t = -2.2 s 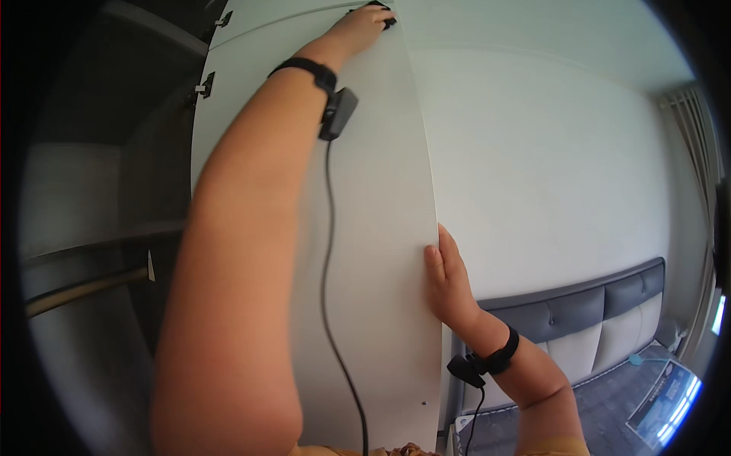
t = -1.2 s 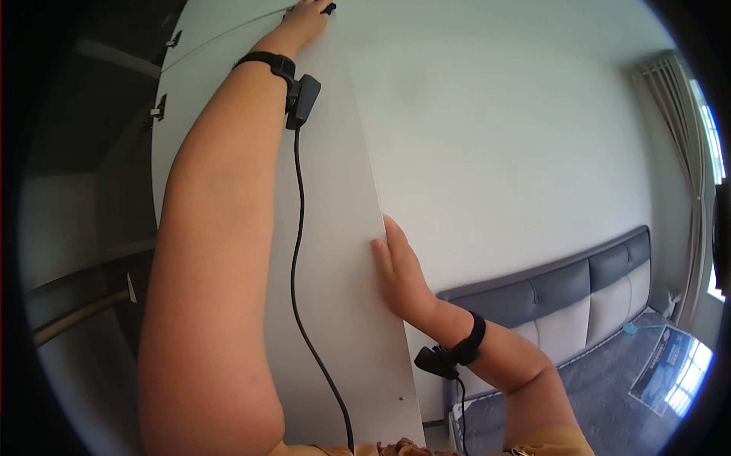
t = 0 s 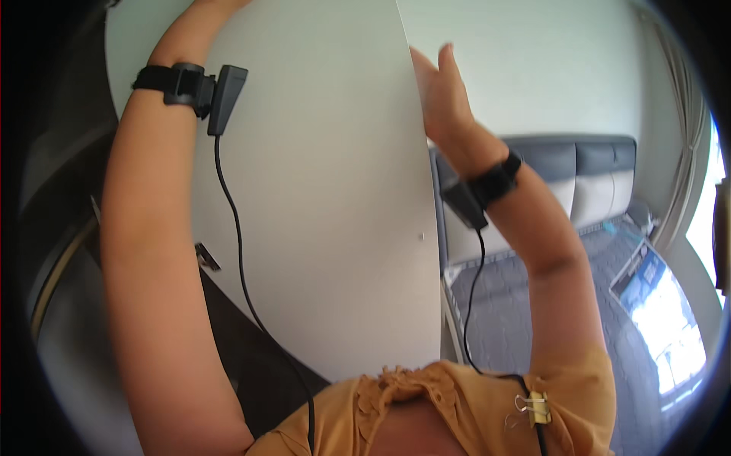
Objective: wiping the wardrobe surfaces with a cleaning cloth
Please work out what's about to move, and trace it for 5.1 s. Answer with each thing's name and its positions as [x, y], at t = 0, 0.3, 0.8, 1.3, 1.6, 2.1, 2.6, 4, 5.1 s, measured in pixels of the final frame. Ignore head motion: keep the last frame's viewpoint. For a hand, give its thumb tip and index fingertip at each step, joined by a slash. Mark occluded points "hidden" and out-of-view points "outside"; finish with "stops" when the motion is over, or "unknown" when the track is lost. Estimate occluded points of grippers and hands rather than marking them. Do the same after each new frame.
black cleaning cloth: [426, 78] [435, 91] [425, 311] [248, 266] [314, 300] [338, 260] [391, 363] [407, 395] [430, 448]
white wardrobe door: [303, 148] [309, 155] [319, 183] [350, 196] [347, 184] [371, 239] [380, 295] hidden [405, 371]
left hand: outside [429, 106]/[442, 88] [416, 327]/[431, 316] [265, 281]/[268, 262] [325, 316]/[332, 302] [354, 282]/[363, 263] [400, 374]/[408, 363] [388, 399]/[394, 385] [421, 455]/[414, 445]
right hand: [446, 41]/[378, 42] [438, 124]/[395, 134] [449, 257]/[421, 267] [463, 258]/[448, 253] [468, 260]/[452, 251] [460, 258]/[447, 247] [444, 275]/[423, 261] unknown

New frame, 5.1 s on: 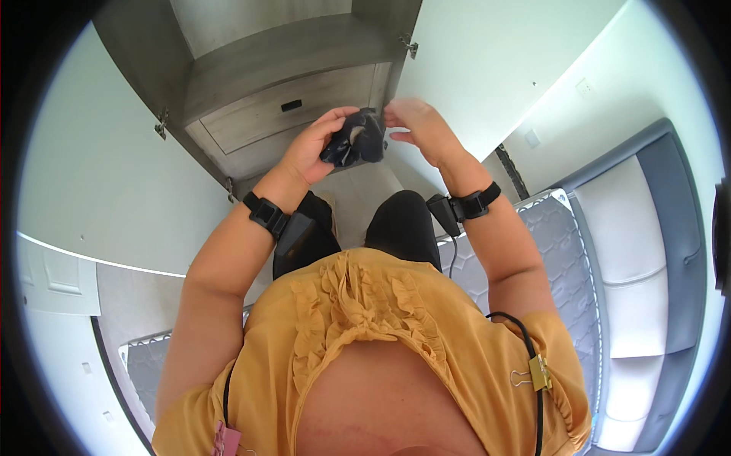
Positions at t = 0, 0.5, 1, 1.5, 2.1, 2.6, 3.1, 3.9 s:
black cleaning cloth: [356, 138] [354, 140] [352, 134] [378, 117] [344, 127] [365, 136] [423, 106] [556, 11]
left hand: [344, 119]/[360, 110] [345, 130]/[350, 121] [331, 127]/[335, 118] [359, 122]/[354, 107] [324, 91]/[344, 92] [321, 120]/[326, 127] [398, 82]/[426, 83] [563, 42]/[583, 28]
right hand: [394, 102]/[387, 108] [370, 122]/[367, 129] [386, 105]/[381, 108] [385, 65]/[378, 71] [381, 92]/[387, 87] [369, 114]/[366, 120] [428, 71]/[422, 78] [560, 66]/[589, 56]

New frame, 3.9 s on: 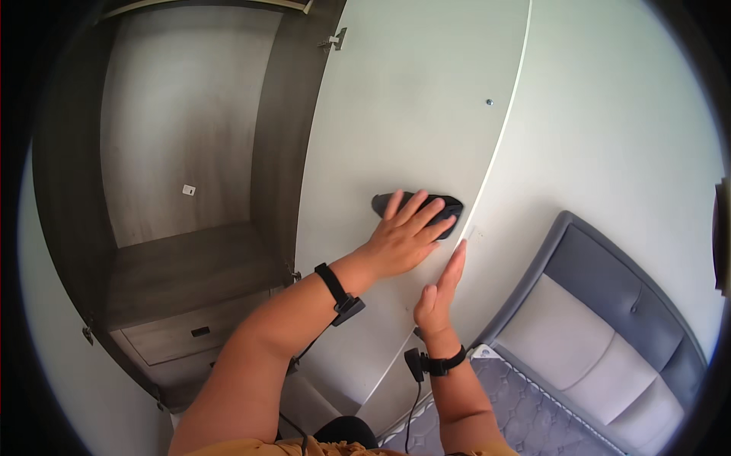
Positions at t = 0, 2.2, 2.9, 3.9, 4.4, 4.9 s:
black cleaning cloth: [420, 211] [287, 242] [418, 302] [344, 283] [321, 299] [304, 292]
white wardrobe door: [405, 108] [394, 188] [395, 233] [412, 214] [406, 229] [400, 244]
left hand: [433, 243]/[449, 220] [292, 244]/[281, 238] [422, 320]/[428, 300] [350, 290]/[340, 269] [325, 302]/[314, 292] [303, 287]/[294, 281]
right hand: [429, 282]/[461, 247] [469, 276]/[453, 248] [472, 261]/[438, 242] [451, 326]/[434, 312] [437, 321]/[429, 307] [442, 320]/[432, 300]

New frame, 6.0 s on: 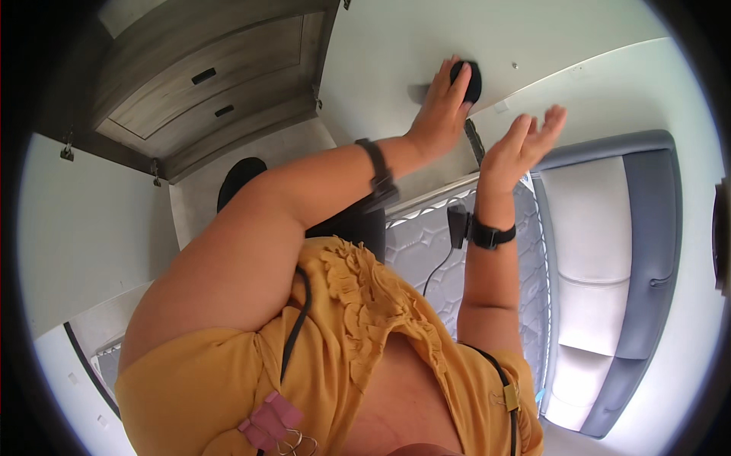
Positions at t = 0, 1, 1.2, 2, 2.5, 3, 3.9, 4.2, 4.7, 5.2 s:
black cleaning cloth: [460, 83] [407, 55] [377, 56] [345, 104] [355, 99] [340, 116] [370, 177] [361, 166] [339, 114] [361, 172]
white wardrobe door: [485, 23] [340, 27] stops
left hand: [464, 101]/[465, 63] [285, 99]/[300, 100] [290, 106]/[302, 107] [273, 84]/[284, 84] [272, 83]/[283, 82] [270, 89]/[281, 89] [275, 90]/[287, 91] stops
right hand: [526, 115]/[558, 109] [387, 65]/[369, 48] [362, 68]/[346, 56] [334, 115]/[329, 110] [346, 115]/[345, 113] [332, 127]/[331, 123] [367, 182]/[368, 182] [367, 180]/[368, 179] [328, 124]/[328, 126] [359, 176]/[358, 177]

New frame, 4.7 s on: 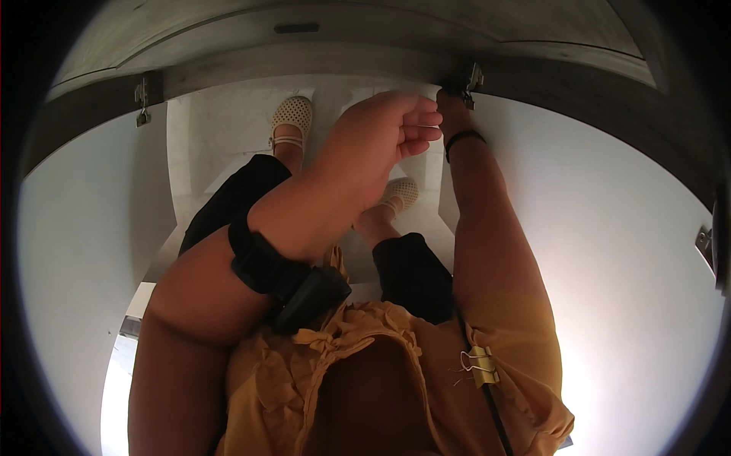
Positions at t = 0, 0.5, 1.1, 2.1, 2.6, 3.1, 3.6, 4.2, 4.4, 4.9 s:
black cleaning cloth: [459, 97] [437, 175] [453, 188] [453, 209] [490, 100] [480, 225] [570, 338] [496, 246] [472, 223] [458, 173]
left hand: [412, 94]/[430, 106] [409, 94]/[428, 106] [428, 91]/[446, 101] [413, 95]/[434, 106] [423, 86]/[443, 99] [430, 75]/[446, 89] [453, 93]/[464, 103] [439, 102]/[454, 116] [438, 99]/[452, 115] [437, 93]/[454, 109]
right hand: [438, 100]/[435, 100] [433, 179]/[431, 177] [449, 211]/[451, 207] [450, 235]/[453, 229] [472, 117]/[471, 112] [470, 243]/[465, 236] [541, 348]/[552, 325] [485, 266]/[479, 246] [466, 241]/[461, 228] [452, 193]/[450, 185]

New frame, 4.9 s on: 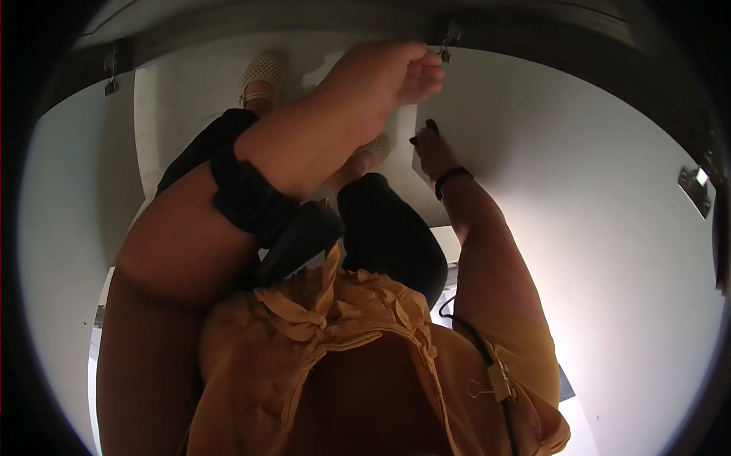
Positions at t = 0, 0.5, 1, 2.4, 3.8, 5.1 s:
black cleaning cloth: [426, 130] [555, 108] [639, 429] [609, 424] [712, 265] [446, 179]
left hand: [421, 46]/[436, 62] [424, 61]/[433, 73] [412, 61]/[421, 71] [451, 89]/[456, 100] [505, 166]/[520, 179] outside/[522, 35]
right hand: [420, 150]/[418, 142] [538, 128]/[531, 101] [645, 412]/[653, 429] [603, 410]/[619, 418] [690, 244]/[709, 223] [439, 184]/[435, 180]

